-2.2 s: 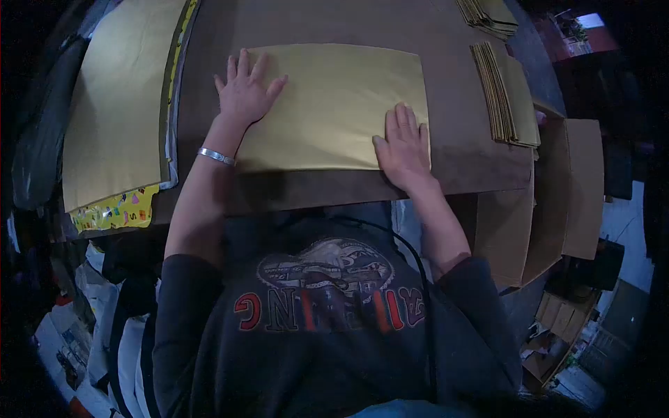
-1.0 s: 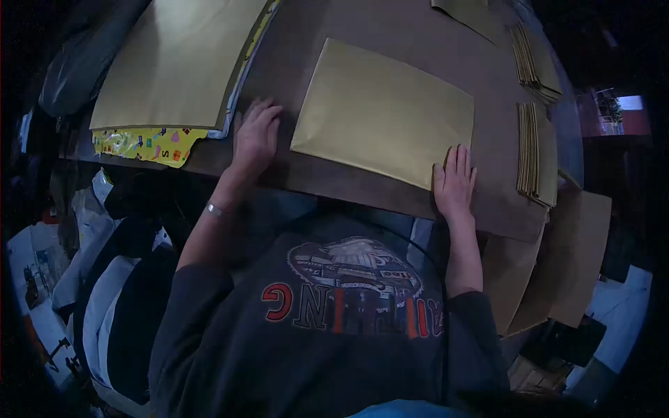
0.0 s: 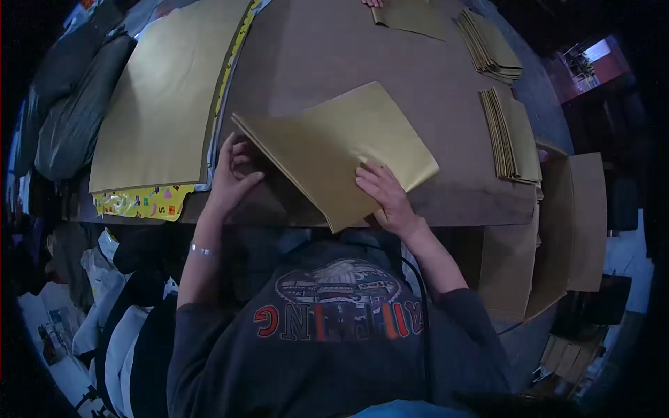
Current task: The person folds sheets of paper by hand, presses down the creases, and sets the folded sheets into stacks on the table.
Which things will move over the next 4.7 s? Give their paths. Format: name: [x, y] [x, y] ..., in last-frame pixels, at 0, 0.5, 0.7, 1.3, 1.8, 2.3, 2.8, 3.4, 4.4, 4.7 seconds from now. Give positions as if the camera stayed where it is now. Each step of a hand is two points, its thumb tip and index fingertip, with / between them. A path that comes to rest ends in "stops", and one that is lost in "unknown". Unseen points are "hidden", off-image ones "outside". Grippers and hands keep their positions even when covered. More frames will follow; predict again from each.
gold paper sheet: [340, 152] [346, 184] [347, 193] [348, 181] [349, 147] stops
left hand: [264, 172]/[241, 131] [269, 200]/[273, 195] [282, 231]/[291, 217] [283, 208]/[300, 202] [305, 147]/[294, 131] [289, 166]/[290, 143] [295, 149]/[289, 134] [342, 113]/[343, 106] stops
right hand: [371, 198]/[357, 180] [400, 205]/[393, 191] [404, 202]/[397, 188] [408, 209]/[406, 199] [409, 165]/[413, 161] [413, 162]/[417, 155] [405, 155]/[407, 160] [407, 149]/[407, 151] [407, 146]/[409, 143] [357, 148]/[359, 125]

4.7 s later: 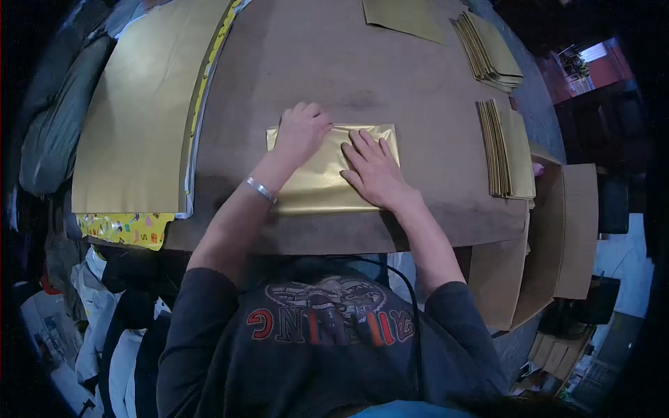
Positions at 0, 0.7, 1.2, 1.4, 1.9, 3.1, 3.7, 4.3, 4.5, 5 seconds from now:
left hand: [330, 127]/[327, 124] [327, 171]/[326, 137] [286, 133]/[278, 127] [281, 133]/[273, 128] [282, 130]/[272, 128] [339, 167]/[321, 130] [369, 182]/[362, 150] [298, 209]/[289, 173] stops
right hand: [345, 172]/[347, 145] [350, 161]/[362, 130] [354, 159]/[369, 128] [353, 157]/[371, 128] [350, 158]/[365, 128] [356, 154]/[368, 127] [370, 178]/[377, 148] [370, 175]/[379, 146] [331, 176]/[347, 145] [329, 184]/[347, 149]

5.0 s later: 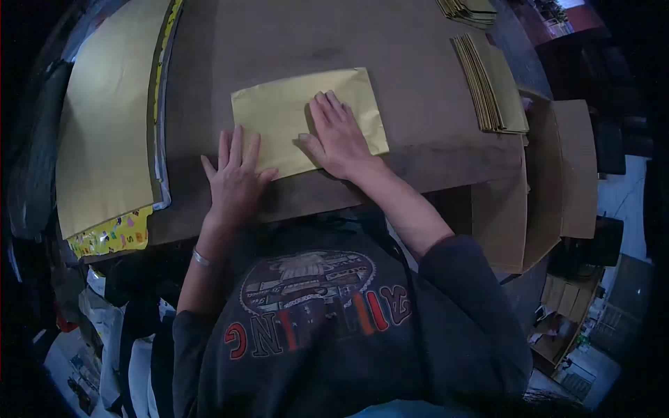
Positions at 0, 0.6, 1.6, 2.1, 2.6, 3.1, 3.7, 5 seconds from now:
gold paper sheet: [309, 122] [306, 127] [307, 128] [298, 130] [298, 124] [290, 134] [283, 136] [530, 71]
left hand: [270, 171]/[254, 136] [349, 198]/[341, 158] [262, 202]/[259, 177] [350, 142]/[346, 108] [277, 105]/[260, 74] [256, 104]/[242, 76] [297, 150]/[277, 117] [241, 141]/[231, 124]
right hand: [302, 138]/[316, 98] [340, 125]/[346, 97] [346, 95]/[365, 64] [336, 164]/[340, 118] [340, 165]/[342, 118] [391, 148]/[372, 129] [378, 154]/[359, 134] [533, 95]/[533, 95]

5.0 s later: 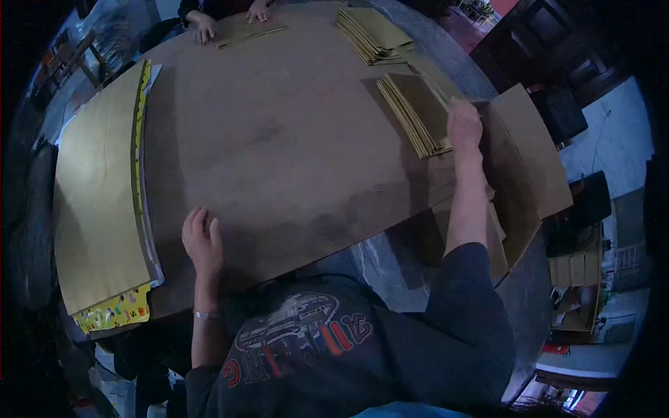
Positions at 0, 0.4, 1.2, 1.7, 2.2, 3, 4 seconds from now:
gold paper sheet: [437, 89] [428, 108] stops
gold paper sheet: [99, 193] [99, 193] [99, 193] [105, 217] [103, 220] [107, 221] [110, 221]
left hand: [213, 222]/[203, 209] [216, 224]/[207, 213] [127, 266]/[115, 259] [138, 275]/[121, 266] [142, 280]/[120, 264] [127, 267]/[122, 263] [135, 270]/[124, 265]
right hand: [454, 107]/[455, 106] [432, 131]/[433, 132] [422, 132]/[429, 125] [217, 184]/[202, 174] [146, 243]/[126, 247] [137, 243]/[121, 242] [143, 247]/[119, 247]

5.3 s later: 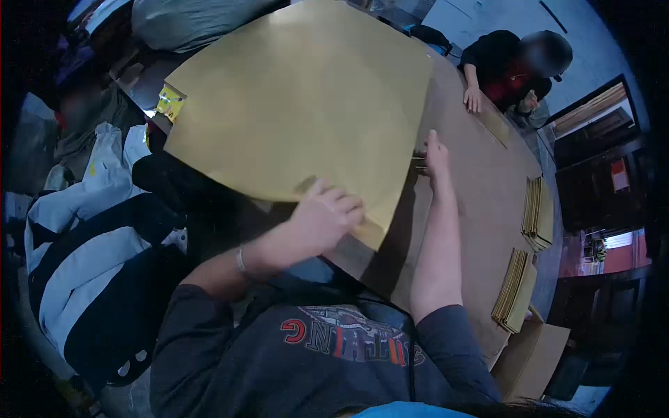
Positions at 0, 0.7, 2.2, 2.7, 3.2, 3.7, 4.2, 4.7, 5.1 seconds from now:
gold paper sheet: [308, 115] [313, 155] [486, 245] [430, 242] [421, 222] [428, 226] [424, 219] stops
left hand: [349, 224]/[354, 215] [233, 99]/[213, 90] outside [418, 116]/[410, 124] [415, 125]/[400, 124] [402, 143]/[393, 134] [396, 152]/[388, 139] [388, 143]/[380, 133] [384, 141]/[377, 133]
right hand: [430, 132]/[424, 141] [420, 159]/[417, 166] [622, 296]/[611, 285] [546, 236]/[541, 246] [514, 226]/[509, 240] [498, 252]/[495, 257] [498, 246]/[497, 253] [501, 246]/[500, 252] [501, 252]/[497, 257]

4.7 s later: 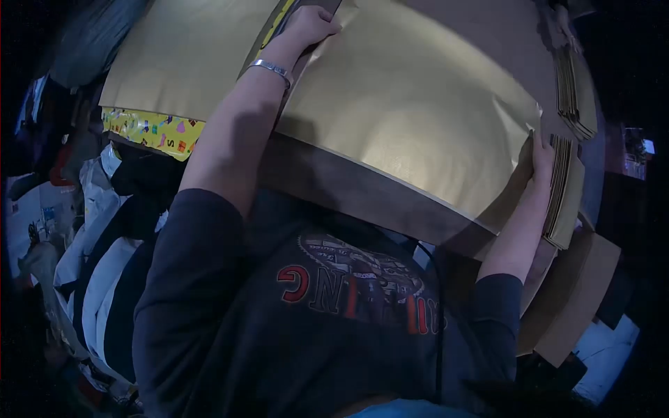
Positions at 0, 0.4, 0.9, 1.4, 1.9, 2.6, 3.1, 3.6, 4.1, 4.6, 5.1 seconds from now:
gold paper sheet: [413, 110] [418, 111] [416, 110] [420, 117] [415, 122] [415, 123] [413, 117] [415, 115] [413, 110] [434, 107] [429, 104]
left hand: [333, 28]/[321, 21] [328, 28]/[318, 22] [331, 29]/[323, 22] [327, 30]/[319, 21] [325, 29]/[317, 22] [326, 29]/[317, 21] [326, 26]/[318, 18] [322, 26]/[313, 17] [340, 36]/[331, 23] [402, 114]/[407, 90] [400, 115]/[412, 89]
right hand: [535, 132]/[536, 139] [536, 139]/[533, 146] [533, 141]/[533, 146] [522, 134]/[528, 141] [521, 141]/[527, 144] [522, 139]/[529, 144] [525, 141]/[531, 145] [527, 143]/[532, 149] [528, 143]/[532, 148] [486, 103]/[507, 93] [503, 92]/[519, 88]

